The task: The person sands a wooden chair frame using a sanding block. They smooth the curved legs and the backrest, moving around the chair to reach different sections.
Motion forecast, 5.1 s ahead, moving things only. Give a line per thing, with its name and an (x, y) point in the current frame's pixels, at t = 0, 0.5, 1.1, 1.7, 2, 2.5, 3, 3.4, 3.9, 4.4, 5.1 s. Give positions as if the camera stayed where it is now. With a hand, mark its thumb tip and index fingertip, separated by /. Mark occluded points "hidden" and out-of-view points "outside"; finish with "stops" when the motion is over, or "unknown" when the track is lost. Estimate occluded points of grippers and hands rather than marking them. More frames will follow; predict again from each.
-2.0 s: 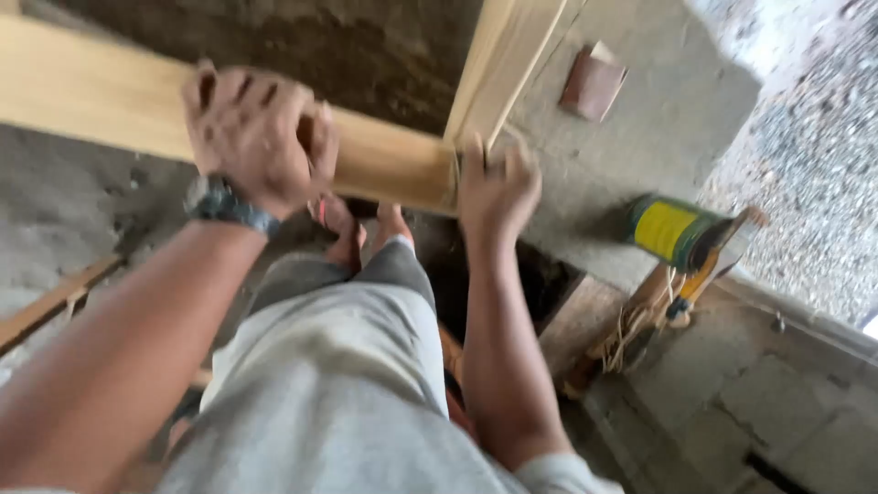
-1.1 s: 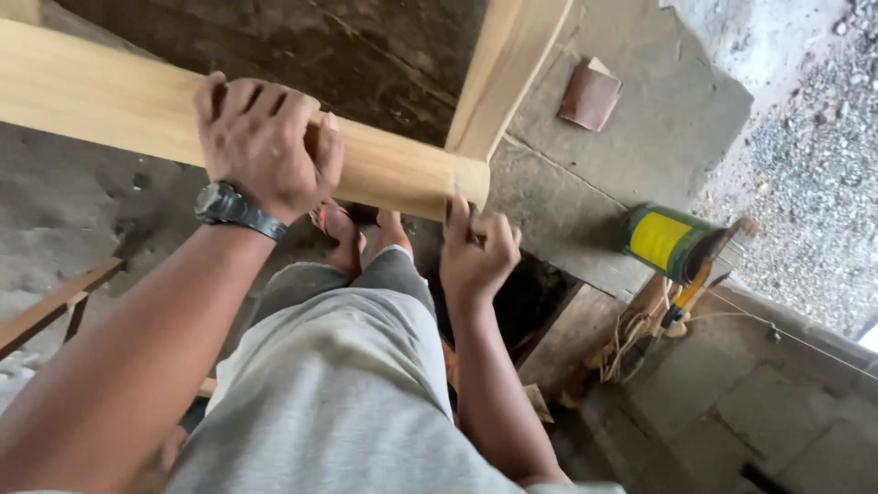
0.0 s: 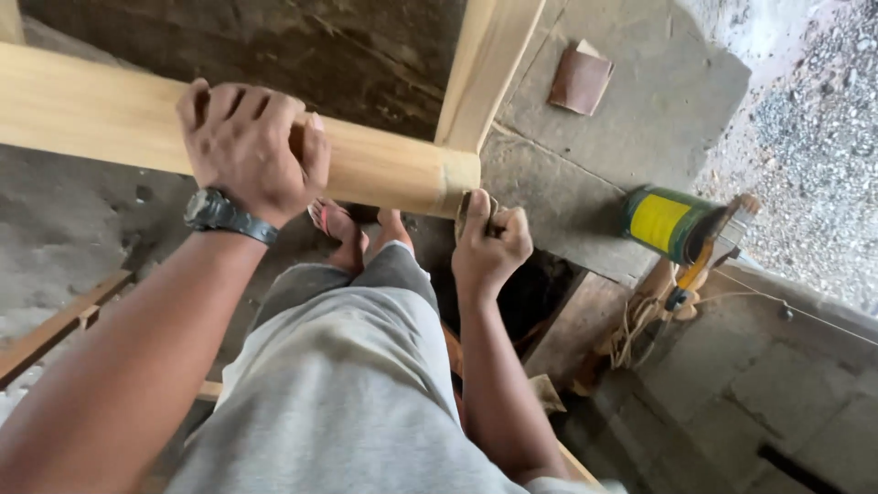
dark folded sandpaper piece: (477, 213) (488, 169) (450, 222) (474, 155) (462, 208) (489, 148) (479, 211) (473, 222) (516, 243) (574, 195) (578, 123)
left hand: (315, 120)/(298, 127) (320, 117)/(298, 124) (314, 117)/(298, 127) (318, 113)/(298, 120) (314, 116)/(297, 127) (313, 113)/(296, 121) (311, 117)/(294, 124) (311, 115)/(296, 125) (438, 222)/(420, 157) (321, 169)/(296, 112) (426, 195)/(416, 184)
right hand: (482, 193)/(493, 237) (488, 149)/(499, 186) (444, 207)/(454, 246) (468, 136)/(488, 174) (458, 188)/(475, 225) (475, 133)/(496, 171) (482, 186)/(491, 229) (463, 205)/(484, 238) (522, 232)/(515, 233) (576, 186)/(576, 192) (568, 130)/(574, 129)

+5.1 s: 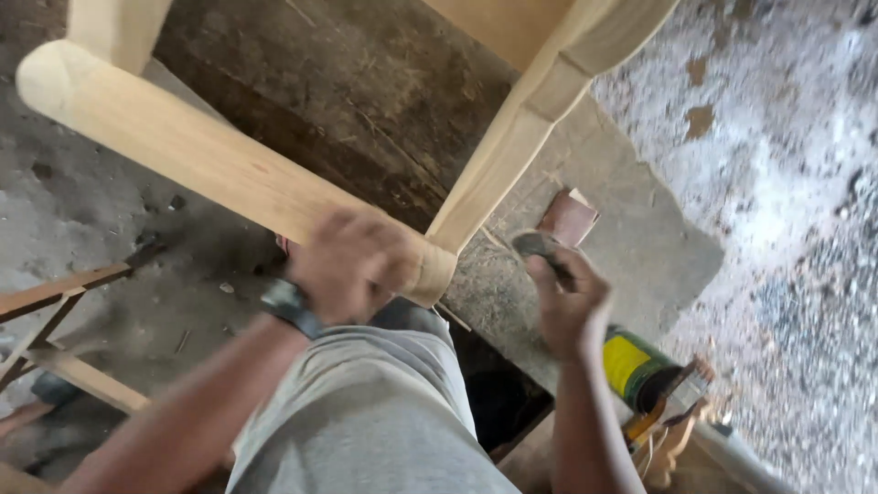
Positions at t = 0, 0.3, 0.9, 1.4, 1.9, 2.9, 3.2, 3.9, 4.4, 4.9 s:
dark folded sandpaper piece: (540, 254) (431, 258) (430, 262) (417, 254) (523, 232) (440, 264) (434, 264) (431, 251) (437, 263) (433, 258)
left hand: (402, 278)/(395, 267) (347, 182)/(325, 183) (330, 178)/(321, 183) (332, 178)/(319, 190) (330, 180)/(319, 187) (331, 174)/(318, 192) stops
right hand: (531, 257)/(538, 258) (447, 283)/(433, 260) (452, 275)/(431, 264) (421, 259)/(414, 250) (524, 237)/(513, 232) (455, 270)/(440, 265) (450, 270)/(435, 262) (446, 248)/(435, 248) (462, 264)/(437, 260) (461, 261)/(434, 257)

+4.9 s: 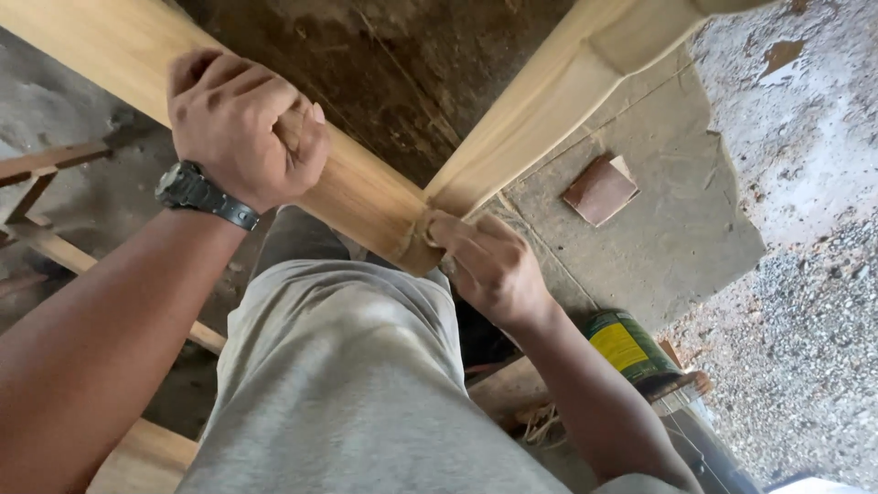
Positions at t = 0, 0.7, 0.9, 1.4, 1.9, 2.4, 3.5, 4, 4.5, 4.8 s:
dark folded sandpaper piece: (432, 229) (615, 260) (593, 304) (538, 280) (444, 330) (449, 233) (462, 236) (451, 226) (448, 212) (442, 213)
left hand: (312, 106)/(292, 124) (312, 99)/(296, 120) (317, 100)/(302, 120) (479, 347)/(490, 296) (450, 326)/(423, 326) (356, 108)/(349, 108) (343, 99)/(336, 119) (346, 102)/(339, 119) stops
right hand: (467, 236)/(433, 231) (620, 255)/(622, 248) (601, 296)/(608, 293) (534, 272)/(533, 261) (443, 340)/(426, 299) (452, 251)/(445, 224) (467, 250)/(453, 222) (449, 239)/(434, 216) (450, 212)/(435, 208) (447, 211)/(431, 201)

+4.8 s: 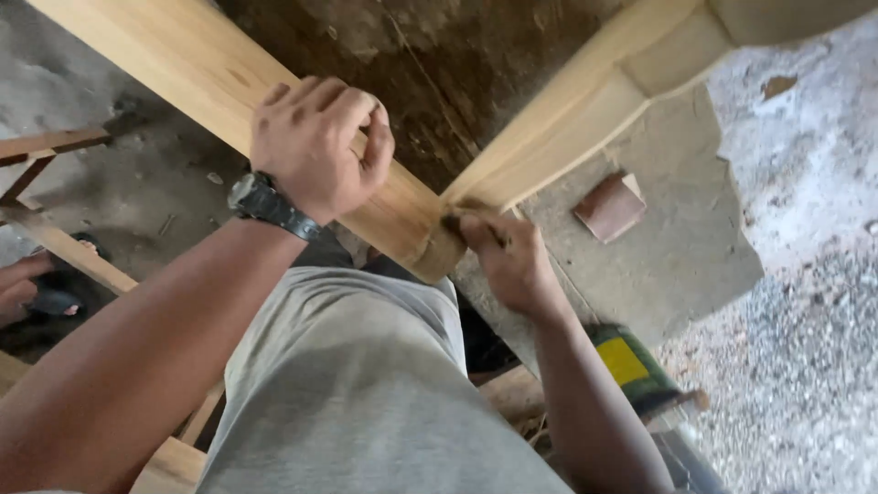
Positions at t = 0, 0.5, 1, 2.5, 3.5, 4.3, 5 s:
dark folded sandpaper piece: (457, 222) (575, 168) (525, 167) hidden (188, 89) (48, 3) (223, 89)
left hand: (377, 111)/(369, 123) (374, 114)/(361, 133) (375, 111)/(362, 119) outside outside outside outside
right hand: (463, 221)/(446, 210) (578, 157)/(581, 182) (534, 181)/(600, 178) (57, 33)/outside (177, 113)/(169, 44) (12, 11)/outside (206, 140)/(171, 50)

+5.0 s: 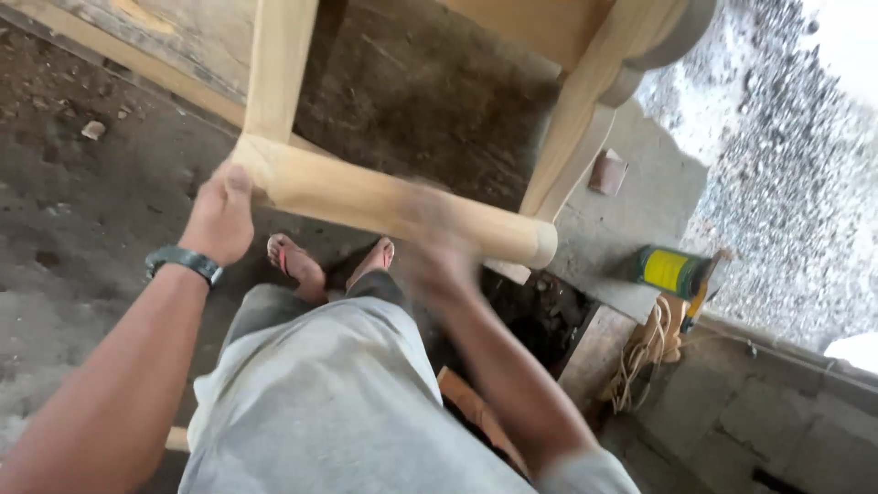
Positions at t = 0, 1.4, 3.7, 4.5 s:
dark folded sandpaper piece: (423, 209) (598, 299) (423, 228) (327, 201)
left hand: (231, 167)/(247, 155) (520, 269)/(507, 228) (418, 223)/(392, 218) (333, 204)/(289, 201)
right hand: (411, 243)/(401, 200) (617, 304)/(610, 289) (465, 218)/(449, 190) (462, 209)/(445, 178)

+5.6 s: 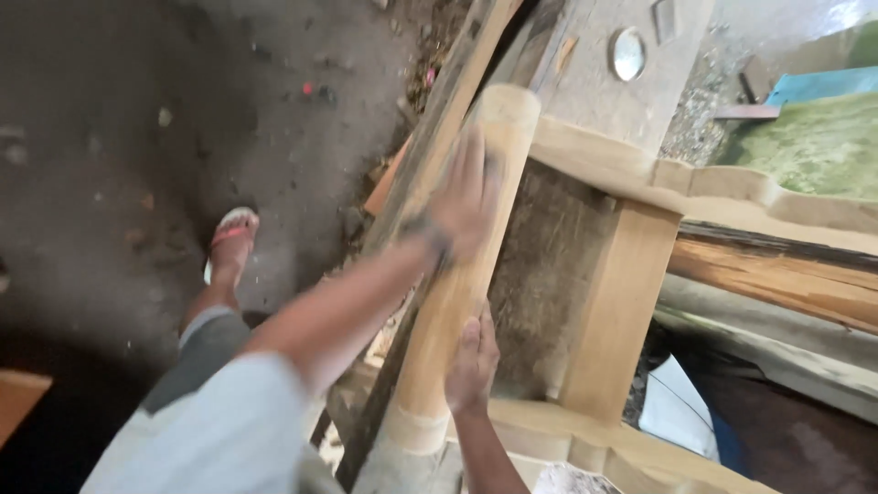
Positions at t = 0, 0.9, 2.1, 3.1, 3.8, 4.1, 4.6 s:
dark folded sandpaper piece: (487, 165) (512, 122) (508, 104) (511, 109) (517, 96) (491, 176) (512, 86)
left hand: (492, 178)/(475, 140) (516, 138)/(496, 97) (495, 105)/(477, 89) (497, 108)/(476, 95) (500, 103)/(487, 82) (482, 155)/(470, 136) (529, 74)/(497, 49)
right hand: (476, 316)/(484, 294) (478, 316)/(485, 297) (491, 226)/(493, 225) (494, 227)/(486, 231) (493, 218)/(492, 217) (506, 230)/(491, 224) (507, 227)/(507, 224)

